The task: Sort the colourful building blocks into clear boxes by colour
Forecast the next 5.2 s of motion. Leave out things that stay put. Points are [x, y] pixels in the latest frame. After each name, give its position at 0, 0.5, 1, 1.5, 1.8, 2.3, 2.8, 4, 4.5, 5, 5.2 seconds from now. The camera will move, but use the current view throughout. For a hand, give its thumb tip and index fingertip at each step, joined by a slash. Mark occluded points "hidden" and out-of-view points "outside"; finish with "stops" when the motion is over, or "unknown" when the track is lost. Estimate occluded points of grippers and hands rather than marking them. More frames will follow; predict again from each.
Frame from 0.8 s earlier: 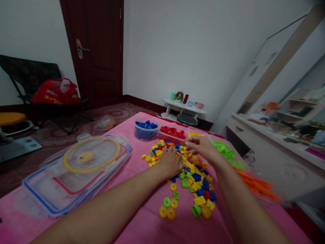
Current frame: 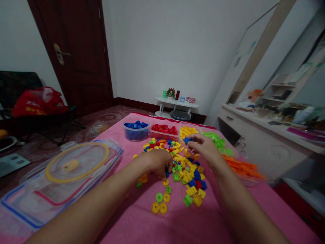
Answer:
handful of blue blocks: [187, 140] [199, 145] [196, 145] [193, 146] [171, 161] [166, 134] hidden hidden hidden hidden hidden
handful of yellow blocks: hidden hidden hidden hidden hidden hidden hidden hidden [181, 142] [185, 152] [184, 153]
left hand: [164, 179]/[170, 173] [167, 170]/[169, 167] [182, 163]/[178, 161] [177, 140]/[184, 151] [179, 144]/[182, 150] [172, 125]/[175, 129] [140, 111]/[138, 117] [154, 153]/[158, 152] [170, 142]/[175, 142] [176, 138]/[177, 136] [182, 145]/[183, 139]
right hand: [187, 143]/[187, 139] [190, 149]/[189, 147] [199, 181]/[198, 175] [181, 147]/[181, 145] [169, 146]/[169, 142] [187, 132]/[184, 136] [186, 133]/[183, 139] [178, 157]/[176, 154] [184, 141]/[184, 144] [188, 137]/[182, 140] [186, 138]/[180, 141]

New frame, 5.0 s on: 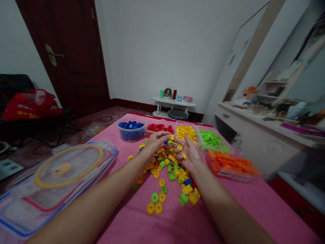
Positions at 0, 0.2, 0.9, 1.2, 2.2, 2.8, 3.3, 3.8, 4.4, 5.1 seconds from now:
handful of yellow blocks: [181, 150] [179, 152] [197, 131] hidden hidden hidden hidden hidden hidden hidden
left hand: [171, 137]/[172, 135] [177, 144]/[178, 138] [169, 154]/[172, 152] [167, 155]/[172, 153] [150, 150]/[157, 145] [155, 150]/[158, 149] [160, 147]/[163, 143] [161, 145]/[164, 145] [160, 149]/[162, 146] [175, 138]/[173, 136]
right hand: [184, 136]/[177, 139] [181, 136]/[175, 140] [198, 123]/[196, 124] [188, 118]/[188, 120] [171, 155]/[166, 155] [163, 167]/[158, 164] [165, 165]/[167, 167] [173, 150]/[172, 151] [173, 148]/[170, 147] [171, 148]/[167, 140]

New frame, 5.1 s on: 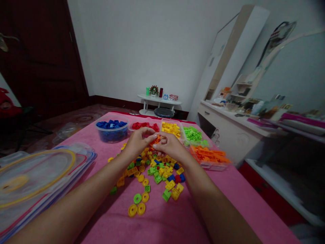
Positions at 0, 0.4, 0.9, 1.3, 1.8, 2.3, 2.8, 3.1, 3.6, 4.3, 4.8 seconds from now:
handful of orange blocks: [156, 141] [163, 145] [161, 146] [182, 136] hidden hidden hidden hidden hidden hidden hidden
left hand: [157, 136]/[157, 134] [163, 148]/[162, 142] [160, 149]/[163, 143] [158, 148]/[160, 140] [156, 153]/[160, 150] [157, 152]/[160, 150] [150, 146]/[154, 144] [147, 159]/[149, 159] [149, 161]/[149, 159] [148, 132]/[148, 134] [158, 141]/[160, 134]
right hand: [154, 147]/[150, 138] [162, 151]/[162, 145] [162, 150]/[159, 143] [184, 142]/[183, 134] [203, 147]/[200, 144] [209, 146]/[200, 144] [180, 141]/[177, 140] [163, 153]/[158, 153] [162, 154]/[159, 153] [158, 143]/[159, 141] [162, 132]/[156, 136]

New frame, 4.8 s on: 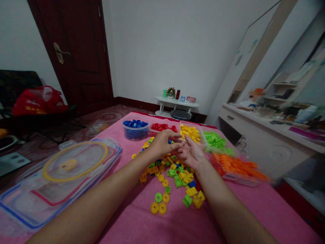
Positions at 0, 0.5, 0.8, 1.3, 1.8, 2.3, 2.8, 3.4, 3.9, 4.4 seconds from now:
small orange blocks: [182, 147] [187, 151] [187, 152] [184, 147] hidden hidden hidden hidden hidden hidden
left hand: [180, 143]/[181, 136] [171, 155]/[174, 156] [168, 153]/[174, 153] [180, 141]/[184, 138] [177, 156]/[181, 152] [166, 157]/[172, 156] [172, 160]/[175, 157] [169, 146]/[172, 146] [171, 148]/[173, 147] [171, 153]/[173, 152]

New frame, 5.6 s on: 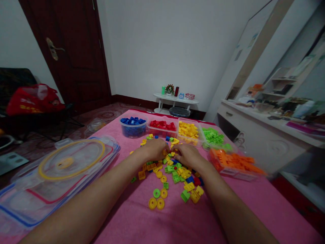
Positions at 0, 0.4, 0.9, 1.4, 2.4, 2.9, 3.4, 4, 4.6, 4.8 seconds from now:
left hand: [163, 156]/[169, 153] [165, 155]/[165, 152] [165, 146]/[165, 144] [175, 144]/[181, 133] [165, 145]/[170, 142] [164, 145]/[167, 143] [165, 153]/[169, 153] [167, 132]/[171, 136] [131, 117]/[131, 116] [131, 120]/[132, 119]
right hand: [176, 156]/[172, 151] [178, 149]/[179, 150] [183, 134]/[180, 137] [181, 131]/[173, 138] [173, 146]/[167, 141] [170, 142]/[164, 139] [173, 142]/[171, 136] [170, 134]/[170, 130] [176, 132]/[174, 131] [175, 133]/[172, 133]

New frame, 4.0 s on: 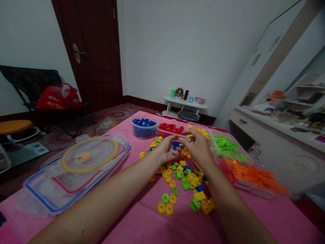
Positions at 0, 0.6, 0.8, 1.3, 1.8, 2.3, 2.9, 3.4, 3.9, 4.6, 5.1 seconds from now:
handful of blue blocks: hidden hidden hidden hidden hidden hidden [177, 155] [178, 153] [194, 144] [191, 147] hidden
left hand: [178, 137]/[182, 141] [143, 119]/[143, 118] [142, 122]/[143, 121] [149, 125]/[150, 123] [165, 143]/[168, 143] [152, 152]/[155, 150] [161, 135]/[160, 138] [158, 143]/[154, 144] [171, 138]/[168, 138] [187, 145]/[190, 149] unknown
right hand: [181, 138]/[182, 135] [188, 137]/[186, 136] [187, 138]/[184, 138] [187, 139]/[184, 139] [178, 155]/[171, 151] [171, 161]/[171, 161] [172, 148]/[169, 149] [171, 151]/[172, 156] [193, 136]/[191, 138] [208, 129]/[199, 132] [222, 123]/[203, 128]

